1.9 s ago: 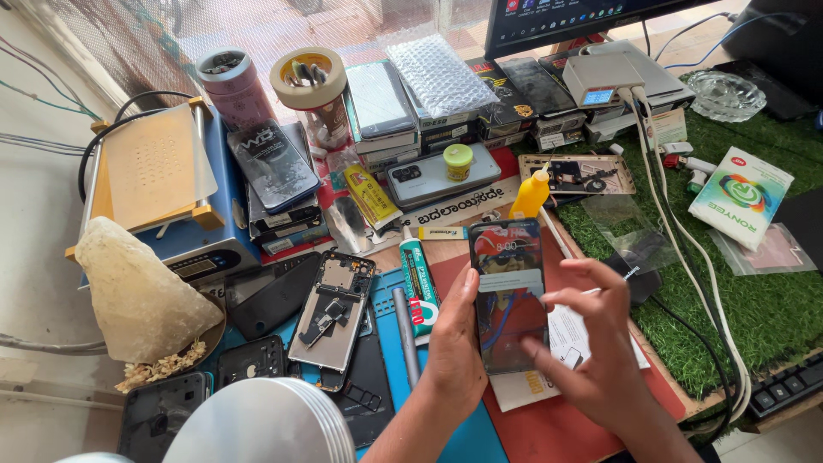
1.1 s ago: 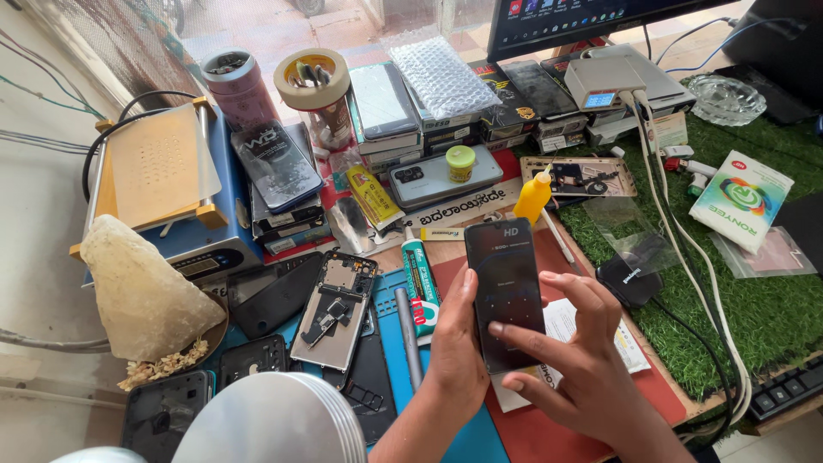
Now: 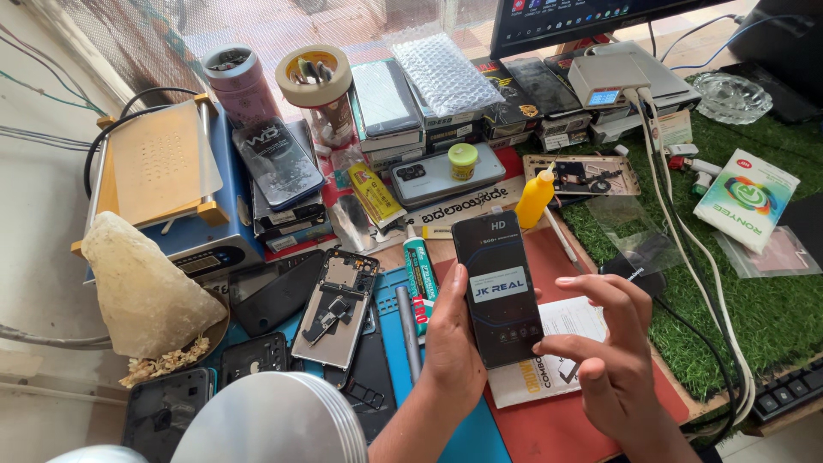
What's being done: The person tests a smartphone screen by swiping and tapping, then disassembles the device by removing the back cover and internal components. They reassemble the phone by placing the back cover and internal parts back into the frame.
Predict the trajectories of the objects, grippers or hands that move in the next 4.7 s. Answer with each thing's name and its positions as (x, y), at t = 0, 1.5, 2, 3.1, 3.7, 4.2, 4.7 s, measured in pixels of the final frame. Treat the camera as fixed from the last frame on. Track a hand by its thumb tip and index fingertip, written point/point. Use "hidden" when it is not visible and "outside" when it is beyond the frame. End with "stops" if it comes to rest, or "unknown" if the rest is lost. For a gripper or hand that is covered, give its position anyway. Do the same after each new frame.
smartphone with HD screen film and open back: (499, 289) (535, 302) (565, 320) (554, 315) (530, 305) (525, 302) (520, 300)
left hand: (456, 265)/(498, 254) (491, 283)/(537, 261) (515, 321)/(564, 291) (501, 301)/(554, 287) (485, 284)/(532, 265) (476, 281)/(533, 271) (471, 277)/(529, 271)
right hand: (590, 358)/(538, 343) (523, 389)/(578, 311) (513, 424)/(532, 365) (519, 408)/(557, 335) (529, 380)/(556, 327) (547, 386)/(571, 340) (552, 379)/(577, 335)

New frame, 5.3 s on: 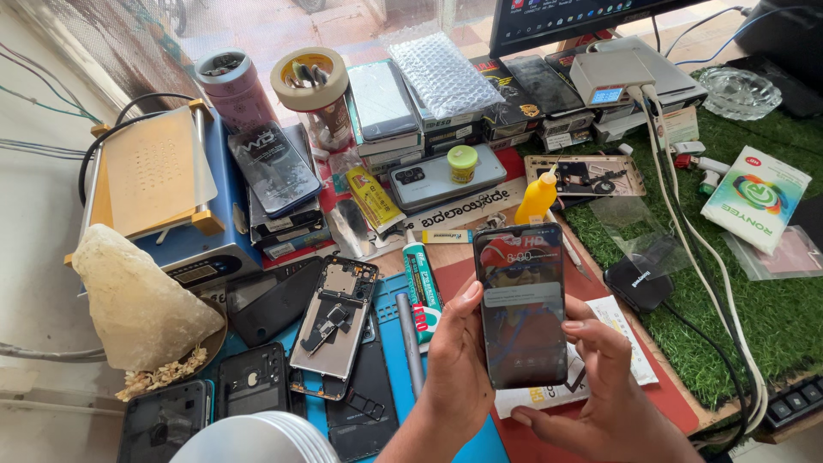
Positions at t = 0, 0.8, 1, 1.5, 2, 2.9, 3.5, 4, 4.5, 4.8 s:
smartphone with HD screen film and open back: (522, 306) (520, 303) (522, 306) (524, 310) (525, 310) (550, 356) (538, 353) (538, 354) (541, 354) (546, 346)
left hand: (473, 285)/(525, 273) (468, 282)/(511, 266) (468, 289)/(515, 270) (473, 291)/(519, 280) (518, 309)/(529, 268) (560, 381)/(576, 304) (541, 376)/(560, 308) (545, 375)/(564, 303) (546, 377)/(566, 306) (559, 369)/(557, 293)
right hand: (520, 413)/(566, 328) (546, 389)/(569, 334) (544, 391)/(570, 336) (541, 395)/(571, 343) (552, 383)/(585, 306) (606, 363)/(590, 345) (594, 370)/(580, 342) (599, 370)/(584, 339) (599, 369)/(587, 339) (611, 355)/(593, 325)

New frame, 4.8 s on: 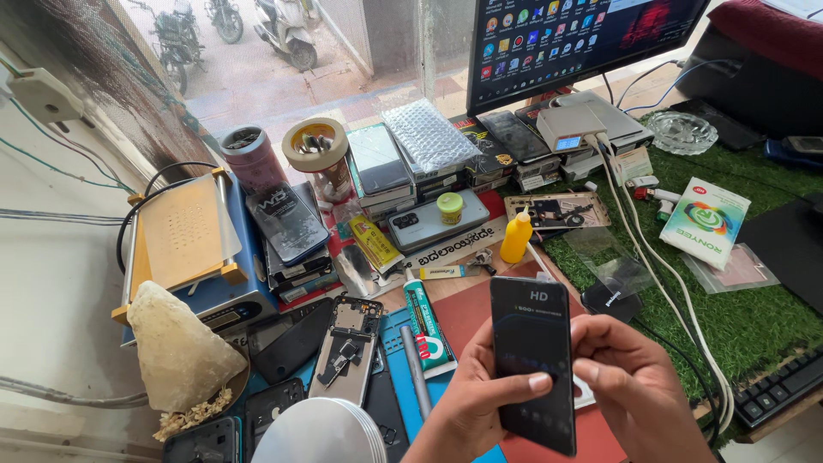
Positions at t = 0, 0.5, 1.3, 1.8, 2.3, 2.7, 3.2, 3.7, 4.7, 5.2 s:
smartphone with HD screen film and open back: (534, 364) (536, 346) (533, 347) (530, 344) (534, 349) (531, 342) (527, 341) (546, 334) (561, 381) (557, 380)
left hand: (543, 380)/(537, 316) (553, 368)/(540, 325) (552, 367)/(537, 321) (551, 363)/(532, 318) (553, 367)/(536, 325) (539, 353)/(529, 314) (509, 334)/(518, 308) (518, 333)/(515, 299) (540, 431)/(511, 328) (531, 431)/(509, 332)
right hand: (590, 368)/(573, 343) (570, 309)/(568, 270) (551, 303)/(556, 292) (551, 303)/(555, 292) (560, 294)/(562, 263) (579, 322)/(567, 304) (550, 362)/(545, 334) (569, 349)/(564, 322) (594, 409)/(581, 384) (600, 414)/(582, 383)

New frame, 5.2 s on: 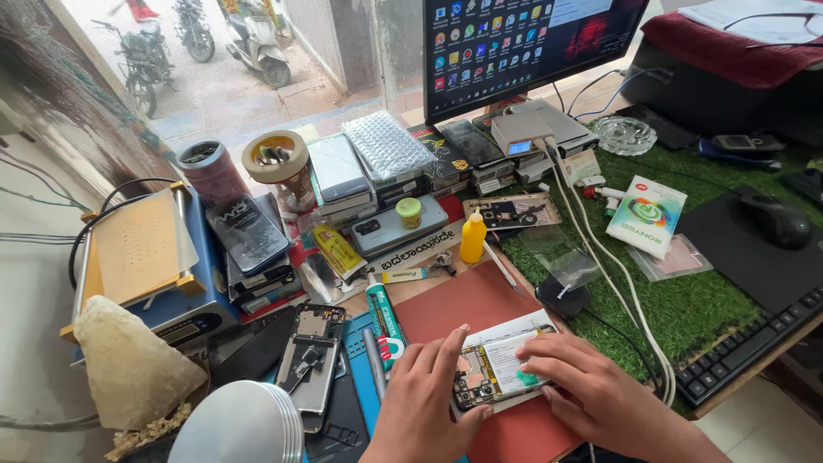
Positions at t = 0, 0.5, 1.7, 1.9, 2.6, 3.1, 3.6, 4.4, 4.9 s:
black phone mid-frame with grid plate: (310, 367) (310, 367) (310, 367) (310, 367) (310, 367) (310, 367) (310, 367) (317, 366) (321, 353)
small black speaker module: (304, 368) hidden hidden hidden (358, 435) (351, 459) outside stops
black motherboard cover plate: (319, 325) (319, 325) (319, 325) (319, 325) (319, 325) (319, 325) (319, 325) (323, 330) (339, 333)
left hand: (484, 419)/(460, 325) (453, 395)/(430, 330) (304, 406)/(287, 374) (317, 421)/(307, 402) (351, 461)/(346, 458) outside outside (334, 396)/(304, 394) (331, 380)/(302, 382)
right hand: (547, 397)/(528, 369) (552, 393)/(537, 354) (554, 405)/(543, 359) stops

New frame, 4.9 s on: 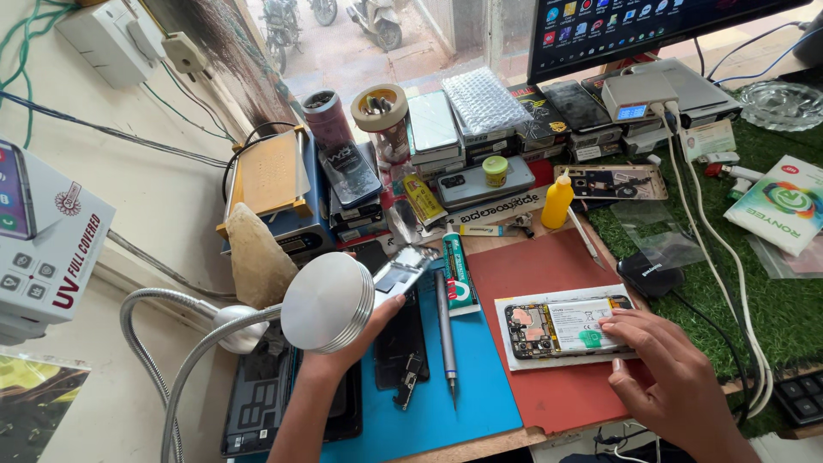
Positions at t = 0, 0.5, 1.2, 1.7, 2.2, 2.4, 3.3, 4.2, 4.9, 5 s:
black phone mid-frame with grid plate: (396, 278) (391, 271) (419, 269) (398, 257) (449, 340) (519, 374) (564, 344) (591, 289) (537, 264) (540, 264)
black motherboard cover plate: (413, 260) (406, 291) (392, 355) (392, 355) (392, 355) (392, 355) (397, 347) hidden (449, 310) (466, 305)
left hand: (402, 299)/(378, 298) (391, 279)/(350, 252) (381, 296)/(393, 271) (349, 294)/(379, 288) (418, 349)/(445, 324) (518, 420)/(495, 374) (385, 333)/(370, 321) (345, 288)/(347, 275) (430, 310)/(427, 297) (450, 296)/(452, 284)
right hand: (615, 367)/(612, 324) (617, 366)/(614, 324) (617, 367)/(614, 325) (622, 363)/(617, 324) (557, 406)/(557, 359) (552, 431)/(531, 364) (615, 333)/(534, 341) (633, 289)/(566, 271) (553, 292)/(534, 249) (550, 288)/(536, 248)

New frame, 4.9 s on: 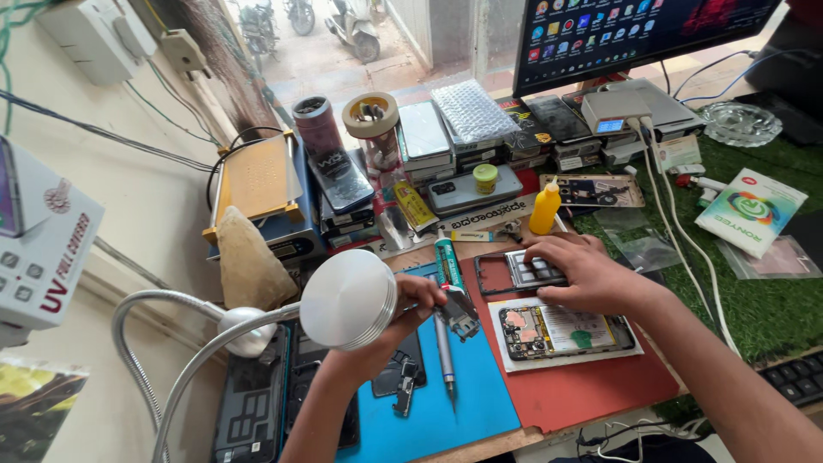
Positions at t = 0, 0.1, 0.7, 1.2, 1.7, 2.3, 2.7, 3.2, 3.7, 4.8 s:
black motherboard cover plate: (458, 311) (473, 307) (551, 288) (540, 312) (528, 318) (537, 321) (535, 323) stops
left hand: (429, 314)/(427, 302) (448, 300)/(450, 288) (509, 287)/(520, 270) (537, 348)/(532, 292) (517, 349)/(517, 308) (508, 357)/(516, 309) (501, 361)/(514, 307) (523, 351)/(517, 322) (523, 350)/(518, 320) (412, 407)/(395, 367)
right hand: (543, 296)/(524, 255) (541, 293)/(527, 254) (568, 327)/(549, 282) (566, 344)/(550, 297) (564, 323)/(559, 302) (561, 335)/(560, 314) (567, 338)/(566, 317) (569, 339)/(566, 321) (550, 346)/(539, 321) (538, 364)/(530, 322)

